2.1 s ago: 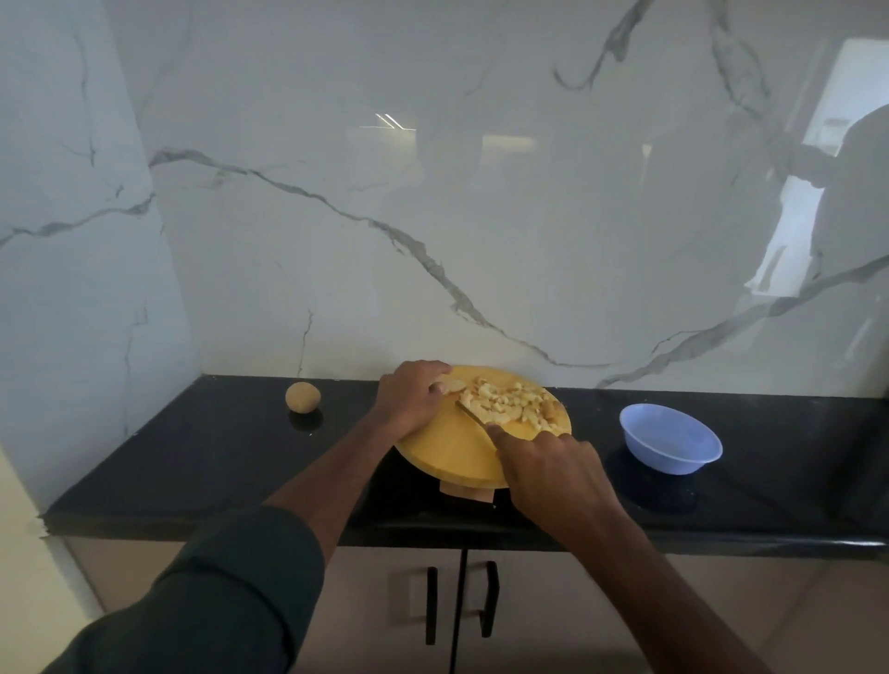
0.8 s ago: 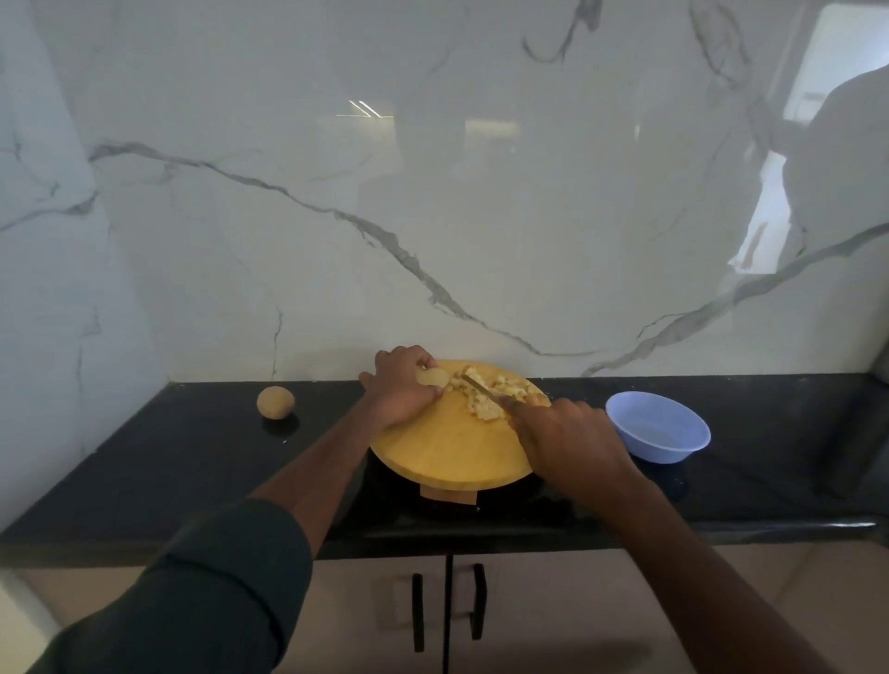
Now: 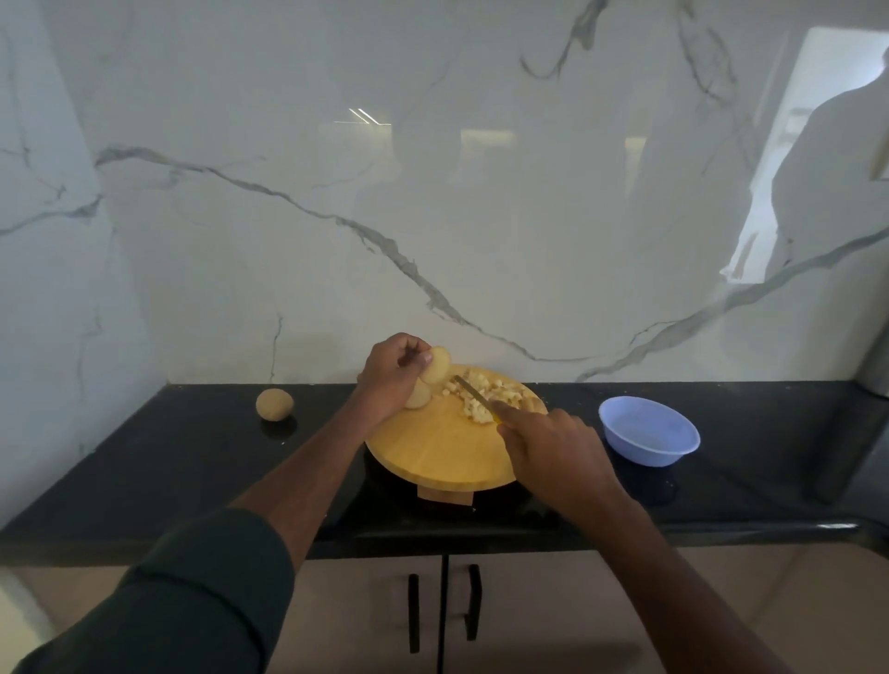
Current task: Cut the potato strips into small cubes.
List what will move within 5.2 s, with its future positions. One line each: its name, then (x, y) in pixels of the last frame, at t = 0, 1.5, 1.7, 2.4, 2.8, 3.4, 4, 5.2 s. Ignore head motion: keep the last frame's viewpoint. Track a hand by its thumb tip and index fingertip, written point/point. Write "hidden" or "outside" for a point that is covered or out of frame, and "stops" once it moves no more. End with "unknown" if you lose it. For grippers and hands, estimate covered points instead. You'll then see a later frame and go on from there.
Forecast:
small knife with yellow handle: (479, 397) (451, 427) (449, 426) (485, 433) (449, 425) (445, 430) stops
pale potato slice: (435, 366) (433, 416) (437, 419) (439, 416) (427, 418) (425, 420) (429, 422) (423, 416)
left hand: (429, 353)/(431, 354) (439, 435)/(451, 403) (439, 432)/(453, 416) (441, 433)/(450, 389) (436, 429)/(433, 386) (436, 431)/(435, 390) (437, 427)/(447, 405) (433, 429)/(427, 397)
right hand: (502, 420)/(489, 388) (465, 444)/(455, 418) (459, 446)/(450, 420) (506, 455)/(493, 436) (467, 445)/(452, 422) (464, 448)/(449, 422) (461, 445)/(448, 420) (456, 450)/(443, 423)

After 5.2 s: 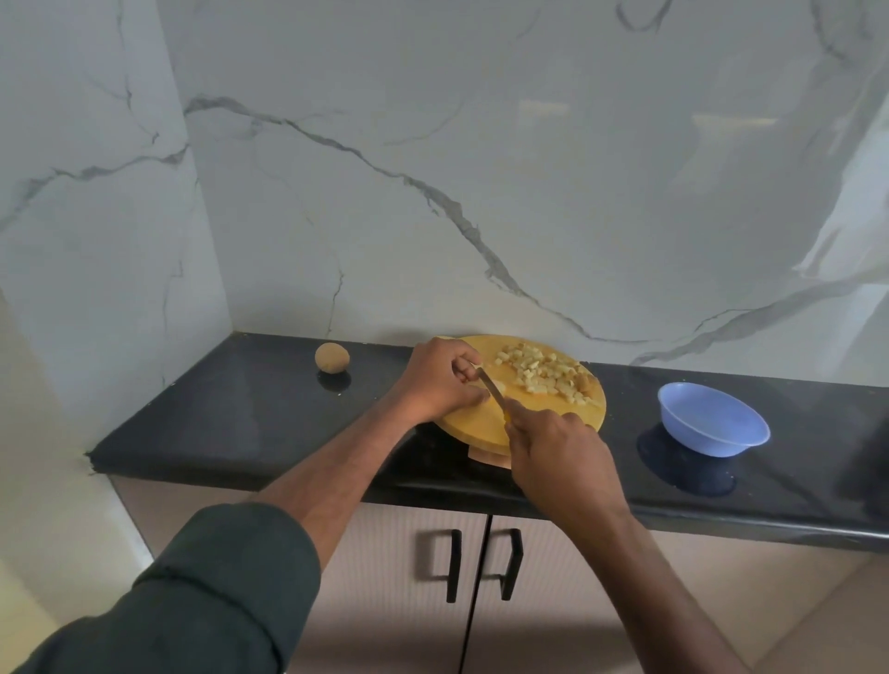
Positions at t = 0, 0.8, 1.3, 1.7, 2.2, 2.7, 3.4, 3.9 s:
small knife with yellow handle: (496, 395) (508, 408) (529, 405) (551, 410) (534, 391) (512, 386) (532, 401) (509, 390)
pale potato slice: (476, 381) (489, 386) (483, 377) (507, 386) (505, 392) (502, 389) (506, 389) (497, 385)
left hand: (486, 394)/(481, 362) (487, 391)/(490, 366) (479, 387)/(496, 361) (506, 387)/(522, 374) (506, 387)/(495, 390) (502, 385)/(497, 390) (498, 385)/(498, 388) (494, 382)/(492, 390)
right hand: (512, 414)/(499, 388) (532, 429)/(518, 395) (556, 435)/(542, 400) (579, 440)/(566, 409) (553, 420)/(542, 390) (525, 407)/(515, 381) (553, 429)/(539, 404) (522, 408)/(510, 386)

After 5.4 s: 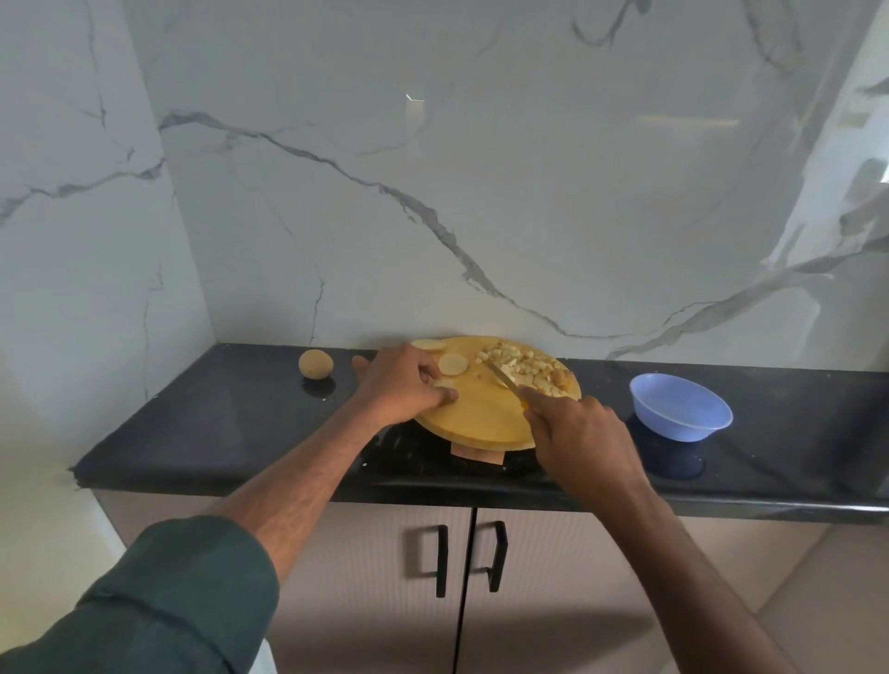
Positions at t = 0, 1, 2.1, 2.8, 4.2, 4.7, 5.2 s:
small knife with yellow handle: (506, 379) (483, 392) (483, 405) (498, 400) (477, 403) (504, 418) (524, 403)
pale potato slice: (443, 385) (459, 389) (469, 391) (471, 388) (469, 389) (473, 387) (482, 388)
left hand: (460, 387)/(442, 371) (478, 391)/(464, 378) (475, 386)/(467, 384) (472, 393)/(464, 385) (471, 382)/(466, 382) (471, 387)/(462, 394) (479, 390)/(463, 399)
right hand: (530, 401)/(518, 375) (497, 413)/(490, 385) (496, 428)/(487, 412) (515, 415)/(503, 413) (486, 426)/(478, 405) (523, 446)/(512, 412) (543, 426)/(533, 403)

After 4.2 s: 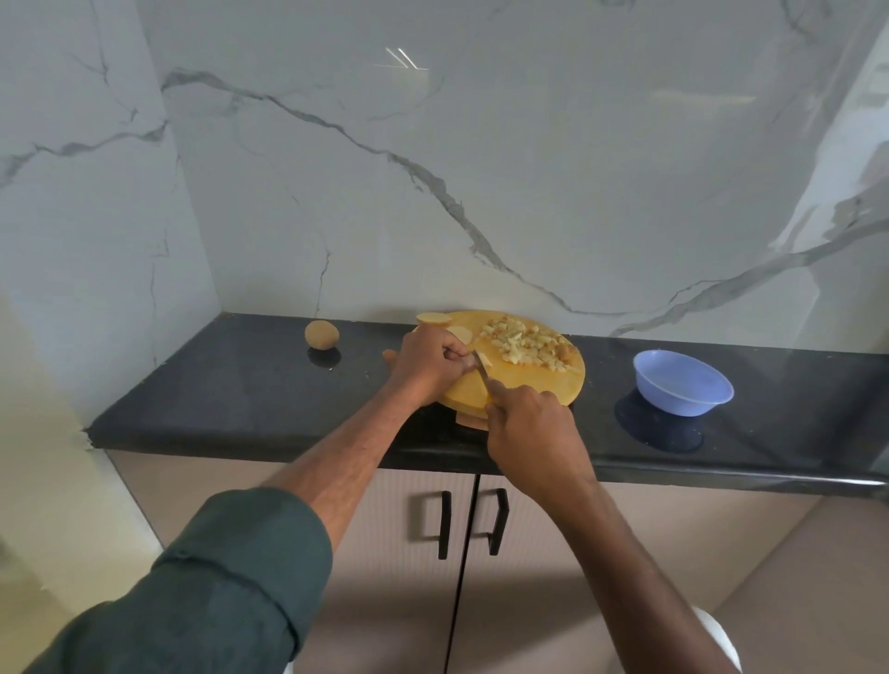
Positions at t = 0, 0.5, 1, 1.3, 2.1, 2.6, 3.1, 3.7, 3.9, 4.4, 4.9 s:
small knife with yellow handle: (483, 374) (511, 388) (530, 374) (515, 372) (488, 359) (510, 380) (493, 352) (484, 347) (482, 345) (482, 355) (486, 371)
right hand: (492, 396)/(484, 376) (528, 414)/(518, 383) (549, 396)/(538, 375) (529, 393)/(519, 370) (501, 378)/(493, 356) (533, 398)/(519, 371) (504, 371)/(497, 349) (497, 366)/(490, 341) (494, 363)/(486, 344) (494, 373)/(483, 359) (495, 390)/(490, 367)

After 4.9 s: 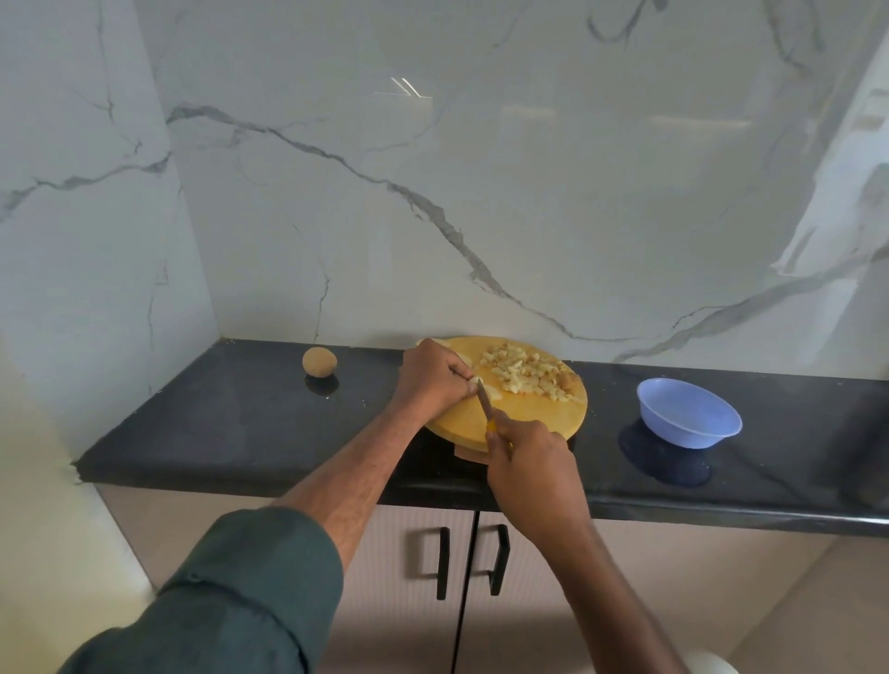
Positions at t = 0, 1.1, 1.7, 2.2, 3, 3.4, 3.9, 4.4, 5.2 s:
small knife with yellow handle: (485, 403) (501, 410) (515, 389) (512, 383) (502, 404) (520, 377) (489, 388) (478, 382) (488, 410)
pale potato slice: hidden (463, 361) (461, 361) (463, 366) (464, 381) (464, 383) (464, 384) (463, 382) (468, 388)
left hand: (480, 389)/(474, 377) (462, 369)/(458, 363) (472, 362)/(448, 363) (466, 379)/(458, 355) (459, 393)/(471, 365) (459, 394)/(477, 366) (478, 390)/(461, 372) (474, 392)/(482, 349) (476, 392)/(489, 378)
right hand: (493, 423)/(489, 398) (525, 441)/(513, 404) (534, 410)/(524, 380) (527, 400)/(517, 377) (526, 411)/(514, 403) (535, 398)/(531, 375) (501, 408)/(501, 413) (489, 396)/(485, 385) (504, 431)/(496, 417)

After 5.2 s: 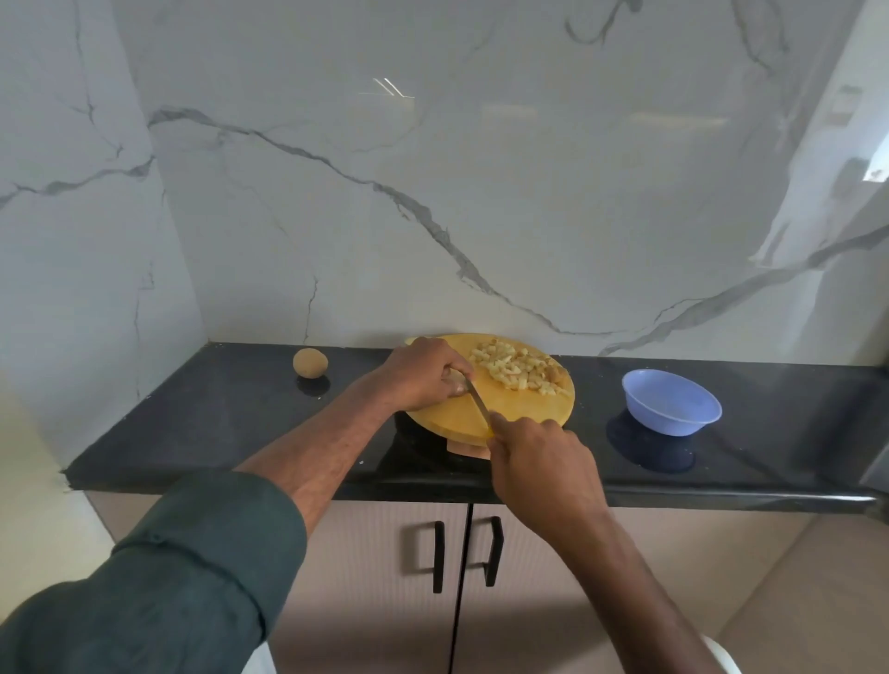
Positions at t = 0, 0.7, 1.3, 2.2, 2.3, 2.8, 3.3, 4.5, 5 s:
small knife with yellow handle: (479, 404) (468, 374) (462, 376) (485, 377) (473, 372) (458, 379) (473, 398) (504, 395) (489, 390)
left hand: (467, 387)/(479, 374) (457, 386)/(458, 351) (458, 388)/(470, 353) (456, 387)/(454, 344) (455, 389)/(450, 343) (456, 389)/(449, 348) (451, 387)/(456, 362) (477, 381)/(458, 385) (462, 390)/(458, 375)
right hand: (495, 424)/(487, 411) (476, 391)/(470, 383) (472, 387)/(468, 385) (504, 399)/(493, 386) (485, 390)/(477, 379) (469, 398)/(461, 393) (491, 415)/(483, 392) (521, 411)/(515, 388) (499, 410)/(495, 401)

